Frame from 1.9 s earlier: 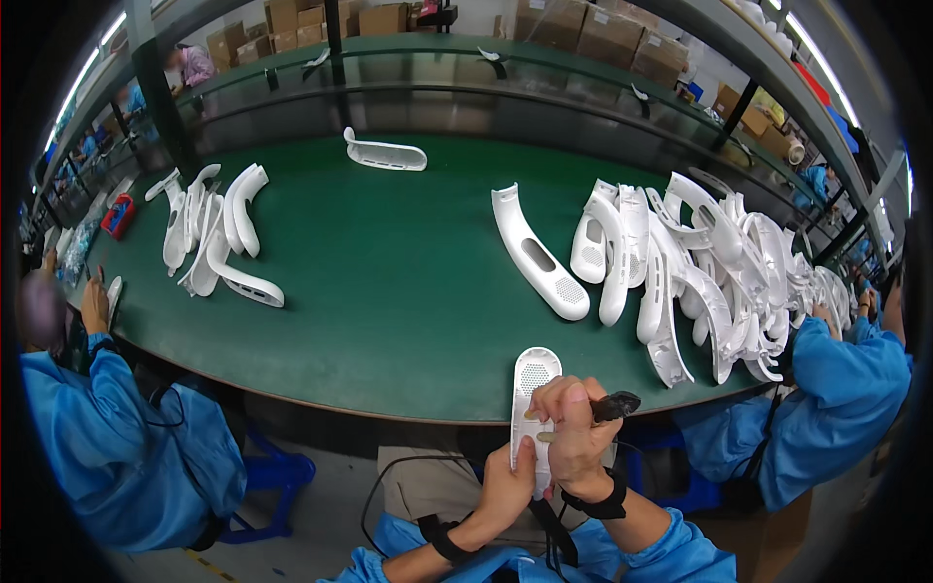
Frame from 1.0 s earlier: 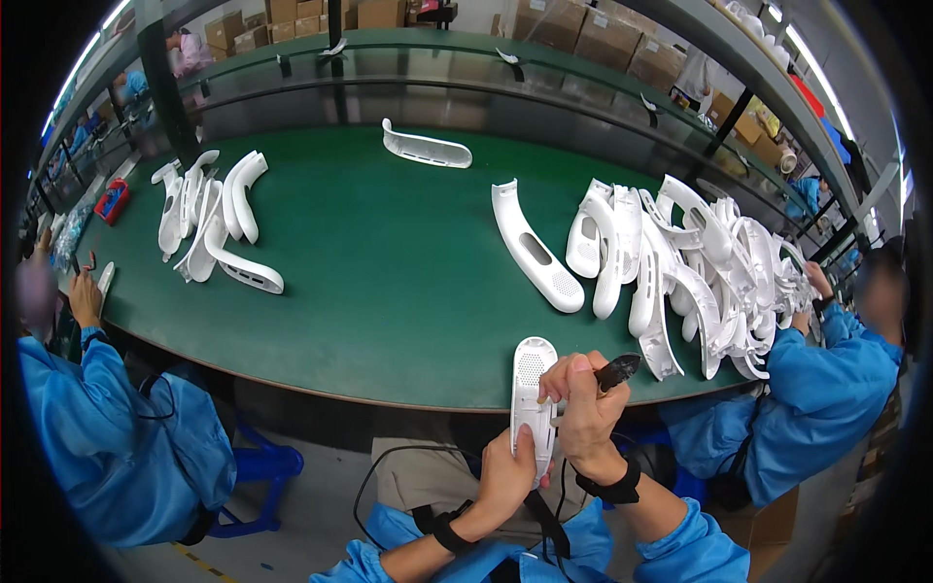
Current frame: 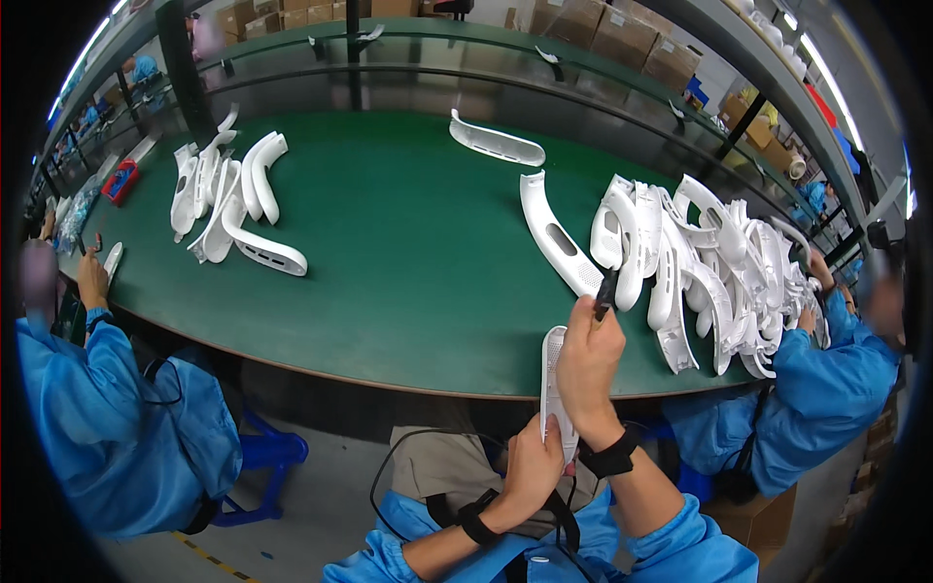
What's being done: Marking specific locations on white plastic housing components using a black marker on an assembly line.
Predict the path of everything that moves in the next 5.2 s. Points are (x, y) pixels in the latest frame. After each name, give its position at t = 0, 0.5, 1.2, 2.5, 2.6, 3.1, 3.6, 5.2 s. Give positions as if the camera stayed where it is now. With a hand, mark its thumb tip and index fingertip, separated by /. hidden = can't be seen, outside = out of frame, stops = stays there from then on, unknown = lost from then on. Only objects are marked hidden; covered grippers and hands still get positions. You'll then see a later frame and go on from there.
yellow-handled cutting pliers: (602, 303) (613, 323) (657, 373) (640, 390) (640, 392) (637, 366) (583, 451) (626, 368)
curved white plastic housing: (554, 394) (552, 390) (596, 269) (580, 119) stops
curved white plastic housing: (494, 144) (494, 144) (494, 144) (592, 169) (608, 165) (640, 171) stops
curved white plastic housing: (555, 239) (555, 239) (555, 239) (555, 239) (555, 239) (523, 274) (523, 376) (557, 382)
left hand: (553, 414)/(563, 427) (548, 411)/(557, 423) (460, 270)/(489, 284) (567, 153)/(567, 131) (579, 146)/(567, 126) (513, 160)/(516, 175) (521, 390)/(511, 363) (554, 413)/(555, 422)
right hand: (586, 297)/(577, 318) (596, 315)/(586, 343) (646, 362)/(642, 382) (625, 378)/(613, 403) (625, 380)/(615, 405) (627, 362)/(605, 377) (561, 442)/(553, 442) (600, 350)/(589, 383)

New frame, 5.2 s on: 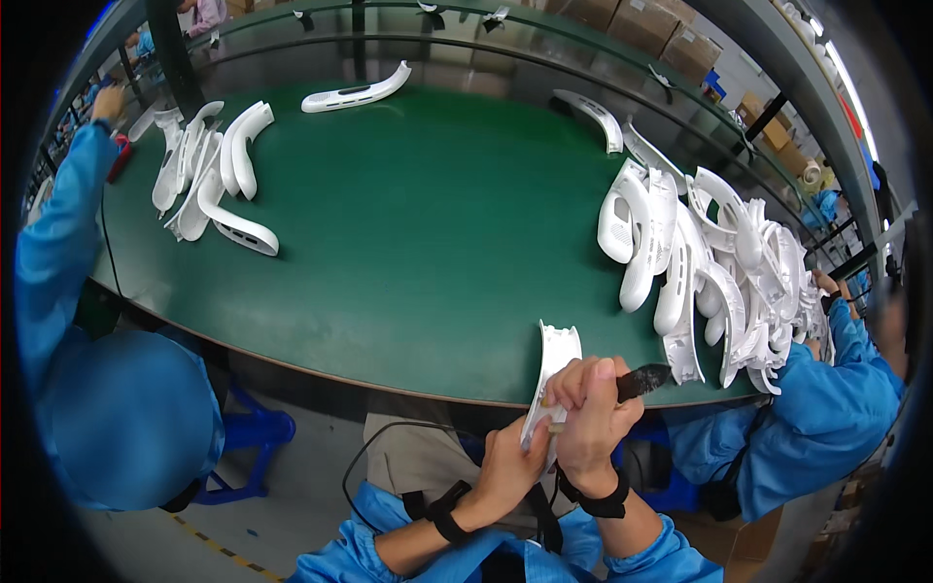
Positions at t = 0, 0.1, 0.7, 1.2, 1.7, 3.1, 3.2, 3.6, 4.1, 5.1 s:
yellow-handled cutting pliers: (630, 385) (622, 384) (655, 444) (591, 448) (626, 386) (646, 437) (656, 438) (638, 371) (618, 420) (663, 401)
curved white plastic housing: (551, 382) (546, 382) (546, 390) (552, 375) (540, 376) (541, 391) (558, 389) (539, 378) (498, 427) (532, 403)
left hand: (544, 420)/(545, 428) (544, 421)/(543, 426) (548, 414)/(550, 423) (553, 433)/(551, 425) (547, 421)/(543, 414) (550, 412)/(545, 428) (564, 412)/(559, 431) (554, 410)/(554, 419) (563, 457)/(561, 401) (534, 416)/(547, 428)
right hand: (602, 363)/(586, 398) (599, 355)/(583, 394) (638, 411)/(615, 435) (568, 409)/(563, 426) (607, 366)/(590, 400) (632, 404)/(615, 426) (643, 404)/(624, 427) (633, 350)/(614, 380) (590, 426)/(600, 403) (651, 377)/(627, 408)

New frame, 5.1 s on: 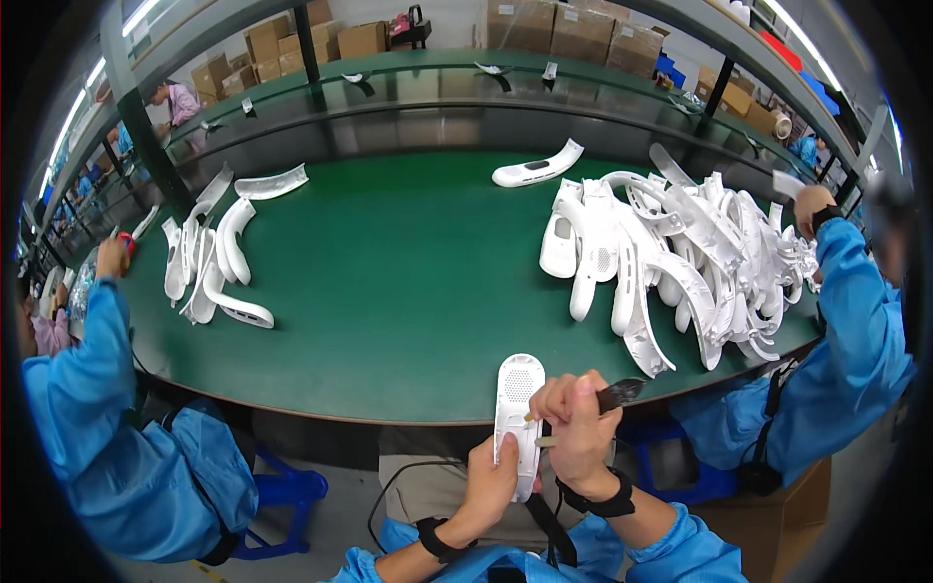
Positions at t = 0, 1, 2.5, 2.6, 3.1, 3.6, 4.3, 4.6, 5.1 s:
yellow-handled cutting pliers: (609, 398) (553, 350) (594, 345) (602, 344) (565, 364) (661, 389) (655, 376) (644, 377) (619, 374)
curved white plastic housing: (516, 423) (510, 420) (522, 418) (523, 418) (512, 406) (500, 261) (595, 130) stops
curved white plastic housing: (586, 255) (586, 255) (586, 255) (586, 255) (586, 255) (586, 255) (586, 255) (581, 238) (560, 274)
left hand: (511, 433)/(530, 443) (521, 438)/(534, 447) (526, 436)/(537, 439) (526, 437)/(538, 437) (523, 446)/(523, 433) (476, 292)/(480, 277) (487, 189)/(479, 194) (597, 268)/(567, 265) (533, 284)/(524, 283)
right hand: (587, 377)/(577, 410) (515, 341)/(520, 375) (575, 331)/(567, 365) (581, 333)/(571, 366) (542, 351)/(538, 385) (646, 369)/(636, 391) (638, 362)/(627, 381) (625, 363)/(619, 386) (584, 373)/(581, 375)

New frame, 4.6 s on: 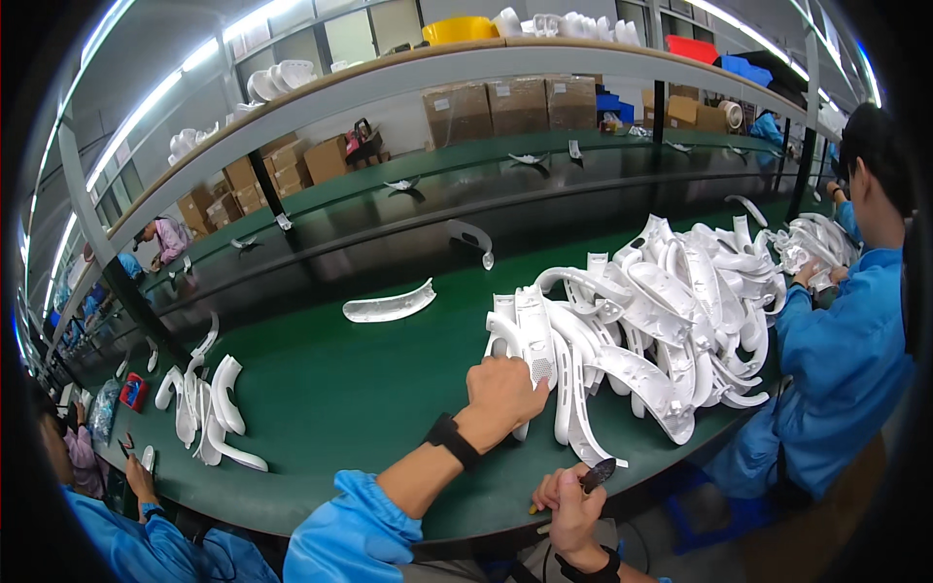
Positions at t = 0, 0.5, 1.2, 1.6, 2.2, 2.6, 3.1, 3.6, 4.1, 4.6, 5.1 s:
yellow-handled cutting pliers: (593, 478) (562, 482) (513, 580) outside (541, 562) (508, 554) (486, 543) (475, 513) (485, 531) (534, 555) (521, 562)
curved white plastic housing: (516, 354) (480, 408) (472, 529) (471, 533) (477, 531) (476, 519) (478, 516) (477, 514) (478, 518) (485, 521) (481, 526)
left hand: (540, 377)/(512, 380) (460, 420)/(456, 418) (469, 541)/(487, 534) (471, 539)/(497, 543) (475, 535)/(503, 543) (478, 530)/(501, 545) (481, 531)/(502, 549) (484, 532)/(502, 542) (484, 532)/(502, 545) (489, 533)/(503, 533) (486, 535)/(504, 545)
right hand: (568, 471)/(568, 491) (523, 489)/(526, 488) outside/(507, 568) outside/(509, 574) (503, 552)/(511, 560) (471, 542)/(482, 551) (450, 532)/(466, 545) (443, 507)/(456, 526) (447, 523)/(469, 538) (499, 538)/(512, 550) (483, 548)/(499, 555)

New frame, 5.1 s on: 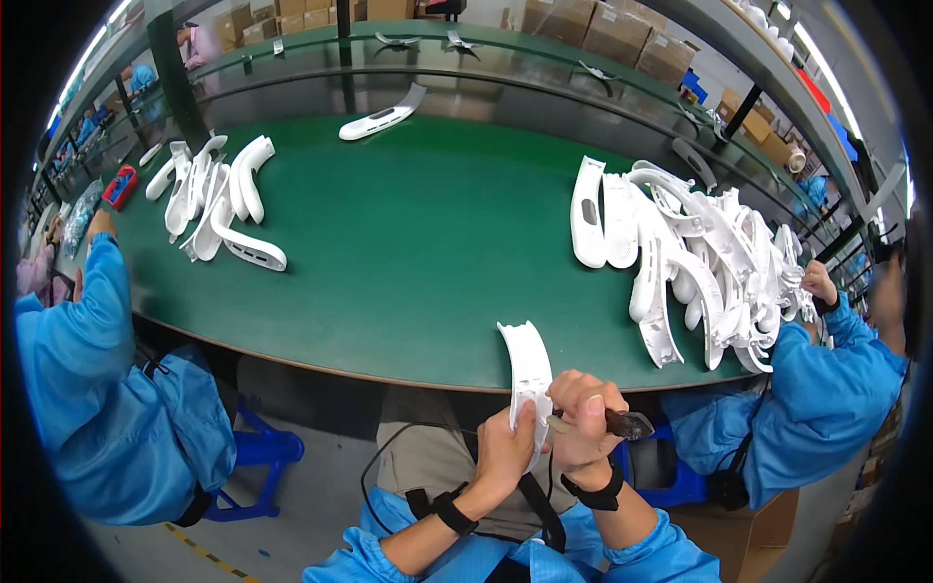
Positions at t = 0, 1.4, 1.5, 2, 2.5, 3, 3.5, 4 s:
yellow-handled cutting pliers: (618, 424) (605, 405) (612, 393) (607, 355) (609, 389) (604, 422) (615, 346) (655, 376)
curved white plastic housing: (529, 388) (536, 378) (535, 379) (535, 379) (530, 381) (478, 392) (562, 421) (528, 396)
left hand: (532, 400)/(536, 418) (536, 402)/(536, 413) (535, 403)/(536, 414) (536, 400)/(540, 419) (533, 401)/(532, 420) (506, 404)/(518, 373) (523, 430)/(558, 422) (522, 406)/(538, 433)
right hand: (588, 400)/(582, 416) (582, 375)/(576, 404) (587, 367)/(578, 397) (583, 344)/(581, 375) (588, 368)/(583, 395) (573, 422)/(576, 415) (604, 356)/(611, 363) (637, 353)/(619, 385)

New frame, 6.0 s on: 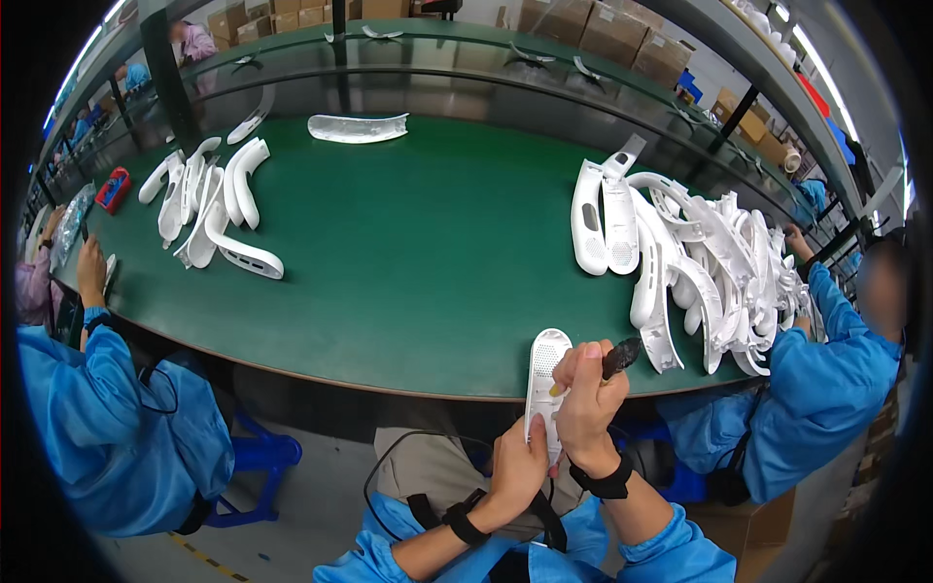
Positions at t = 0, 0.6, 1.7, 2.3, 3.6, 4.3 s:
yellow-handled cutting pliers: (612, 361) (615, 344) (694, 146) (672, 181) (668, 377) (627, 419)
curved white plastic housing: (545, 396) (545, 393) (570, 95) (622, 140) stops
curved white plastic housing: (622, 159) (622, 159) (622, 159) (674, 139) (521, 400) (536, 393)
left hand: (539, 415)/(548, 433) (540, 417)/(552, 428) (524, 108)/(501, 105) (552, 191)/(553, 175) (536, 412)/(540, 410) (538, 407)/(546, 422)
right hand: (588, 345)/(582, 377) (591, 330)/(588, 365) (697, 164)/(700, 159) (666, 198)/(678, 203) (666, 380)/(636, 389) (605, 398)/(591, 407)

